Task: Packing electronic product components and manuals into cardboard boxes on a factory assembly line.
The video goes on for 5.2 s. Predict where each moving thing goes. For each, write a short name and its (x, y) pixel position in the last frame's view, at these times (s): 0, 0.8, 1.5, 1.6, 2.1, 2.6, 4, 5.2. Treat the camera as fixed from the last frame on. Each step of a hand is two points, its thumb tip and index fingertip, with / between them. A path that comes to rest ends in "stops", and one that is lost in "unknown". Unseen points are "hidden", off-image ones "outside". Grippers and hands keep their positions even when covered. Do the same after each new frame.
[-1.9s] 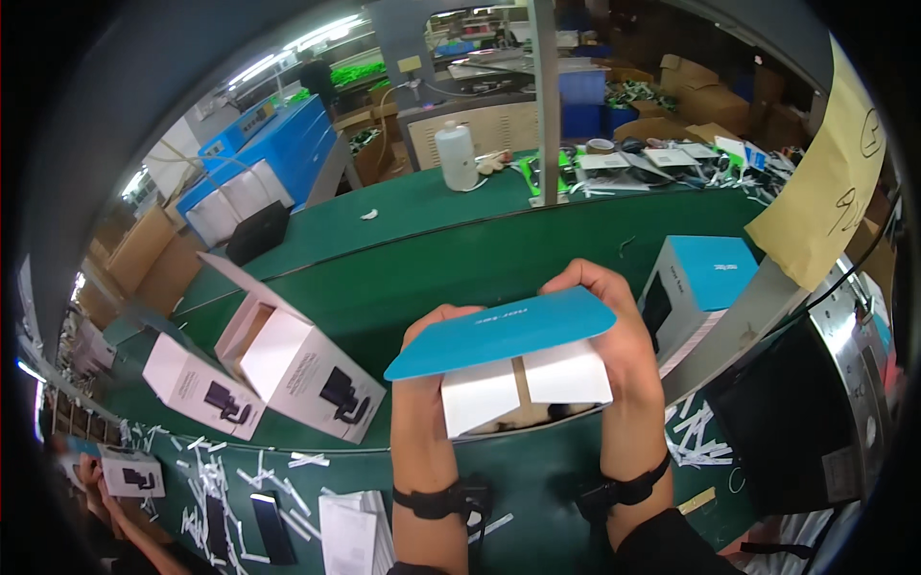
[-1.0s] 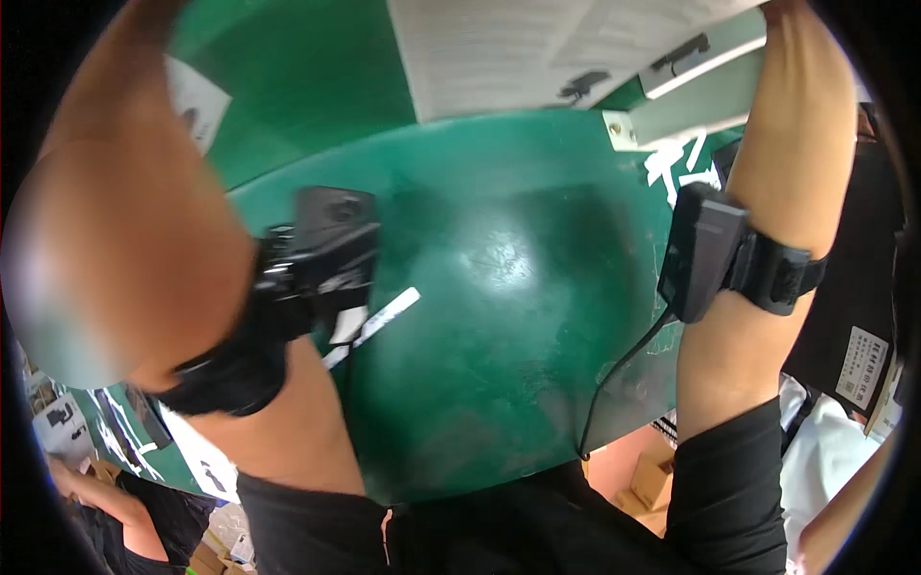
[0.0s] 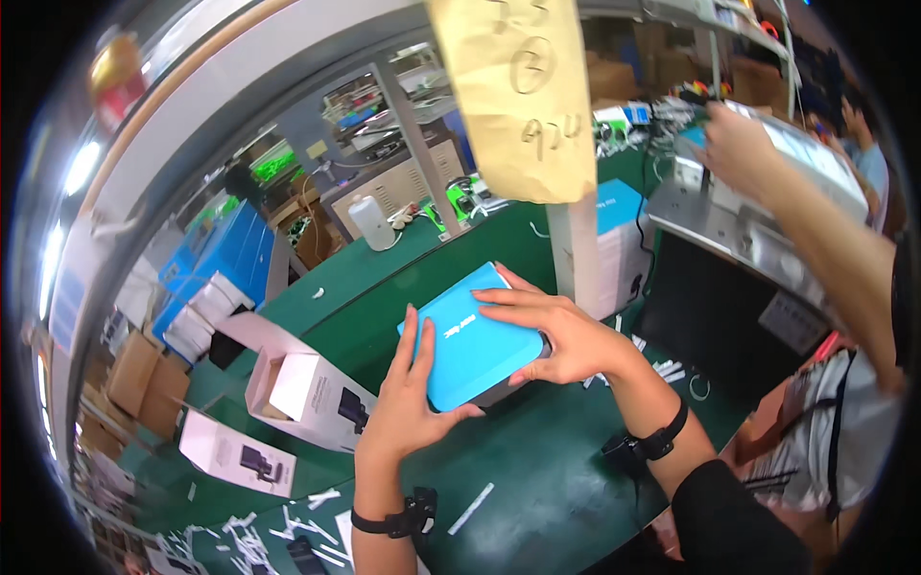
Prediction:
white product box with blue lid: (475, 342) (437, 348) (439, 347) (441, 344) (451, 337) (459, 334) (526, 297) (526, 297)
white product box with blue lid: (309, 391) (309, 391) (309, 391) (309, 391) (309, 391) (309, 391) (309, 391) (384, 373)
white folded paper manual: hidden hidden hidden hidden hidden hidden (382, 548) (295, 324)
left hand: (482, 413)/(429, 318) (437, 391)/(402, 329) (433, 371)/(394, 331) (433, 364)/(398, 330) (432, 342)/(417, 313) (470, 349)/(457, 330) (417, 544)/(371, 539) (301, 350)/(281, 344)
right hand: (515, 383)/(486, 311) (450, 353)/(439, 292) (457, 351)/(450, 302) (456, 342)/(454, 296) (463, 313)/(466, 292) (492, 320)/(487, 313) (446, 337)/(445, 291) (374, 363)/(392, 293)

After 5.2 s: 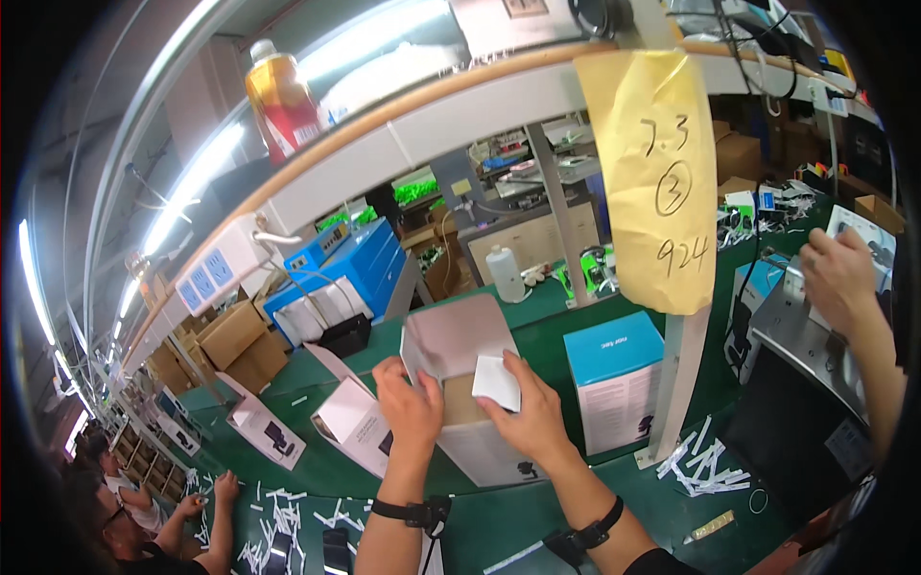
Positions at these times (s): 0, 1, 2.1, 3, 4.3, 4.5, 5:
white product box with blue lid: (478, 414) (490, 402) (518, 399) (519, 389) (598, 377) (593, 370) (615, 374)
left hand: (415, 377)/(399, 367) (460, 397)/(436, 368) (502, 411)/(482, 396) (517, 412)/(503, 396) (564, 400)/(560, 387) (530, 437)/(538, 411) outside
right hand: (478, 405)/(510, 348) (505, 390)/(524, 342) (529, 400)/(529, 384) (547, 401)/(547, 391) (589, 379)/(589, 366) (588, 373)/(583, 366) (544, 481)/(523, 467)

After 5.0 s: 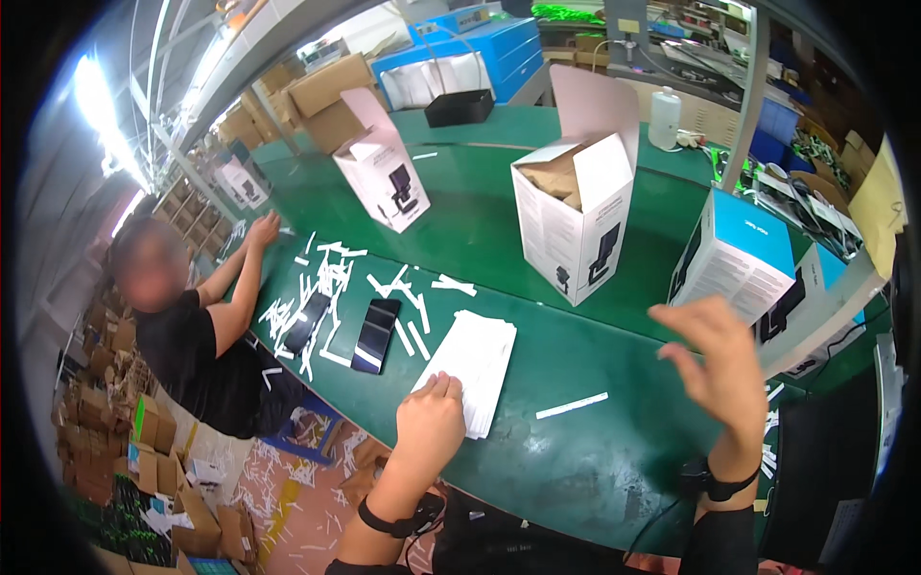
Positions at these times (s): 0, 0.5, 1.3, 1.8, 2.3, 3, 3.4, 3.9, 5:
white product box with blue lid: (576, 216) (583, 217) (625, 217) (610, 205) (622, 212) (612, 203) (640, 164) (636, 194) (666, 221)
white folded paper manual: (466, 368) (482, 346) (594, 144) (577, 131) (571, 141) (565, 135) (594, 138) hidden hidden
left hand: (460, 400)/(452, 384) (448, 359)/(443, 353) (581, 157)/(575, 151) (550, 160)/(552, 152) (561, 169)/(575, 129) (590, 152)/(575, 98) (612, 142)/(598, 108) (587, 170)/(558, 147) (647, 200)/(625, 147)
right hand: (681, 341)/(677, 313) (572, 262)/(656, 197) (632, 242)/(687, 191) (619, 232)/(676, 183) (636, 224)/(682, 183) (641, 228)/(665, 193) (638, 221)/(665, 189) (633, 217)/(658, 182) (700, 229)/(704, 206)

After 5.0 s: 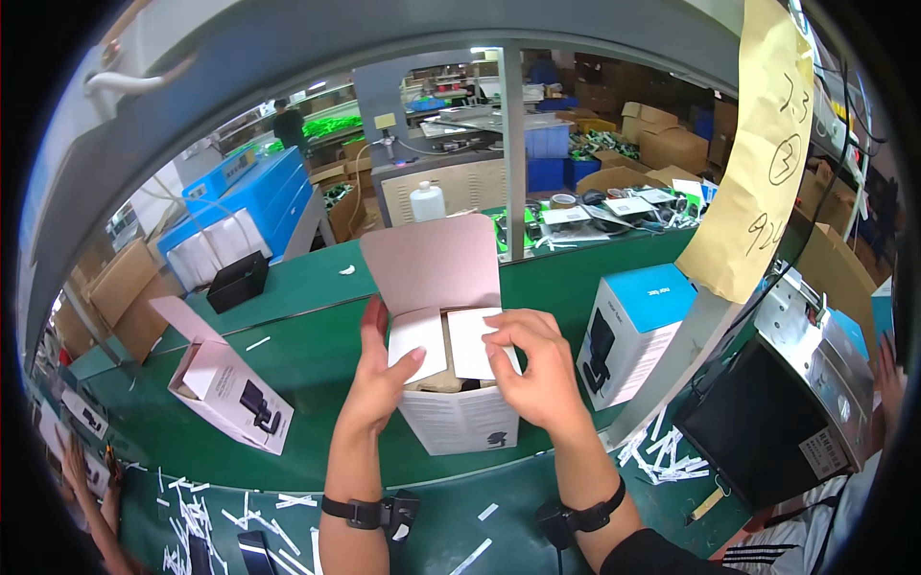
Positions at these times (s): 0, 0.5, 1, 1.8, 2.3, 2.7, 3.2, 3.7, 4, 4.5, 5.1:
white product box with blue lid: (453, 367) (470, 364) (466, 355) (484, 352) (493, 353) (478, 352) (443, 331) (486, 375) (500, 375) (507, 372) (526, 372)
left hand: (424, 351)/(382, 295) (439, 367)/(370, 326) (415, 342)/(384, 315) (432, 364)/(404, 315) (439, 364)/(409, 323) (428, 353)/(418, 333) (416, 375)/(393, 355) (475, 383)/(475, 355) (468, 363)/(478, 356) (472, 373)/(491, 357) (530, 414)/(495, 370)
right hand: (495, 351)/(490, 324) (507, 353)/(496, 316) (456, 398)/(466, 364) (439, 378)/(482, 348) (437, 375)/(452, 327) (430, 362)/(450, 336) (542, 359)/(563, 342) (553, 338)/(530, 380) (553, 328)/(542, 363) (536, 358)/(561, 299) (556, 404)/(563, 350)

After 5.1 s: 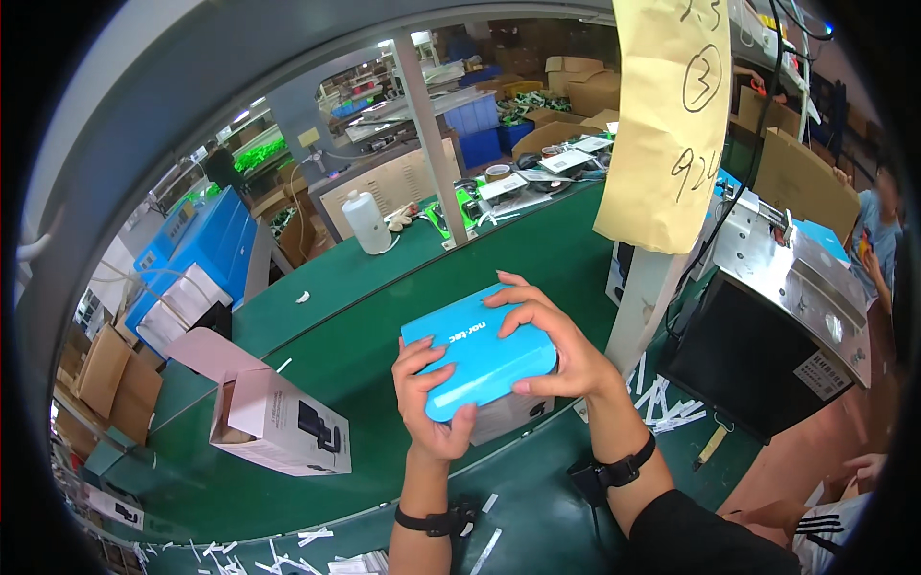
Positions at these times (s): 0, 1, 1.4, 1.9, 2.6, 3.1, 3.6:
white product box with blue lid: (482, 362) (482, 351) (512, 334) (508, 349) (550, 378) stops
white product box with blue lid: (282, 423) (282, 423) (282, 423) (282, 423) (282, 423) (308, 422) (367, 429)
white folded paper manual: hidden hidden hidden outside outside outside (244, 421)
left hand: (489, 406)/(444, 372) (499, 395)/(477, 379) (494, 366)/(484, 360) (507, 351)/(497, 344) outside outside (249, 418)/(209, 414)
right hand: (512, 391)/(505, 336) (547, 361)/(537, 333) (524, 360)/(553, 331) (583, 293)/(572, 274) (365, 410)/(332, 388) (317, 398)/(292, 379) (380, 413)/(378, 381)

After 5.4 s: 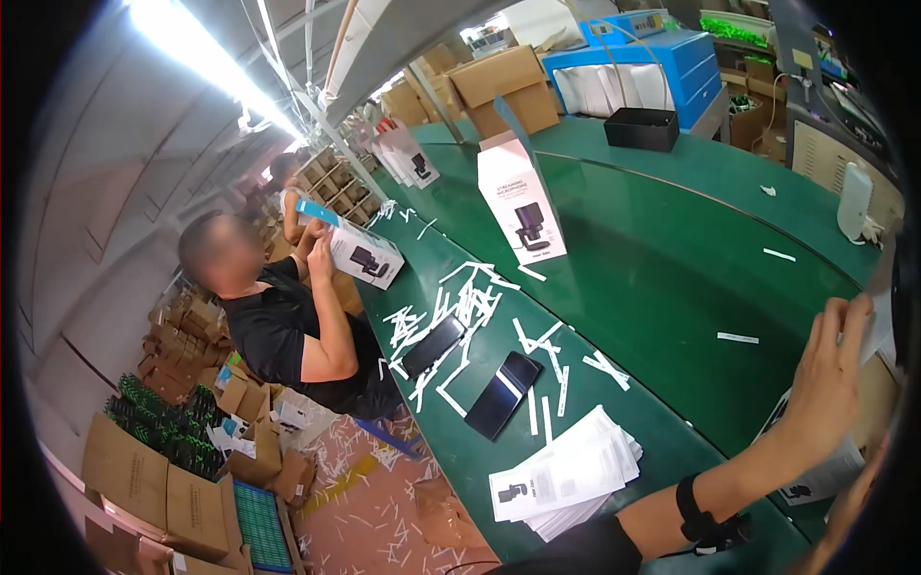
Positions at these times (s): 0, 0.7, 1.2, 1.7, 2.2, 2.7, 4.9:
white product box with blue lid: (832, 438) (857, 435) (856, 437) (857, 444) hidden hidden hidden
left hand: (837, 369)/(859, 299) (857, 388)/(869, 297) (864, 442)/(890, 349) (864, 438)/(877, 414) unknown

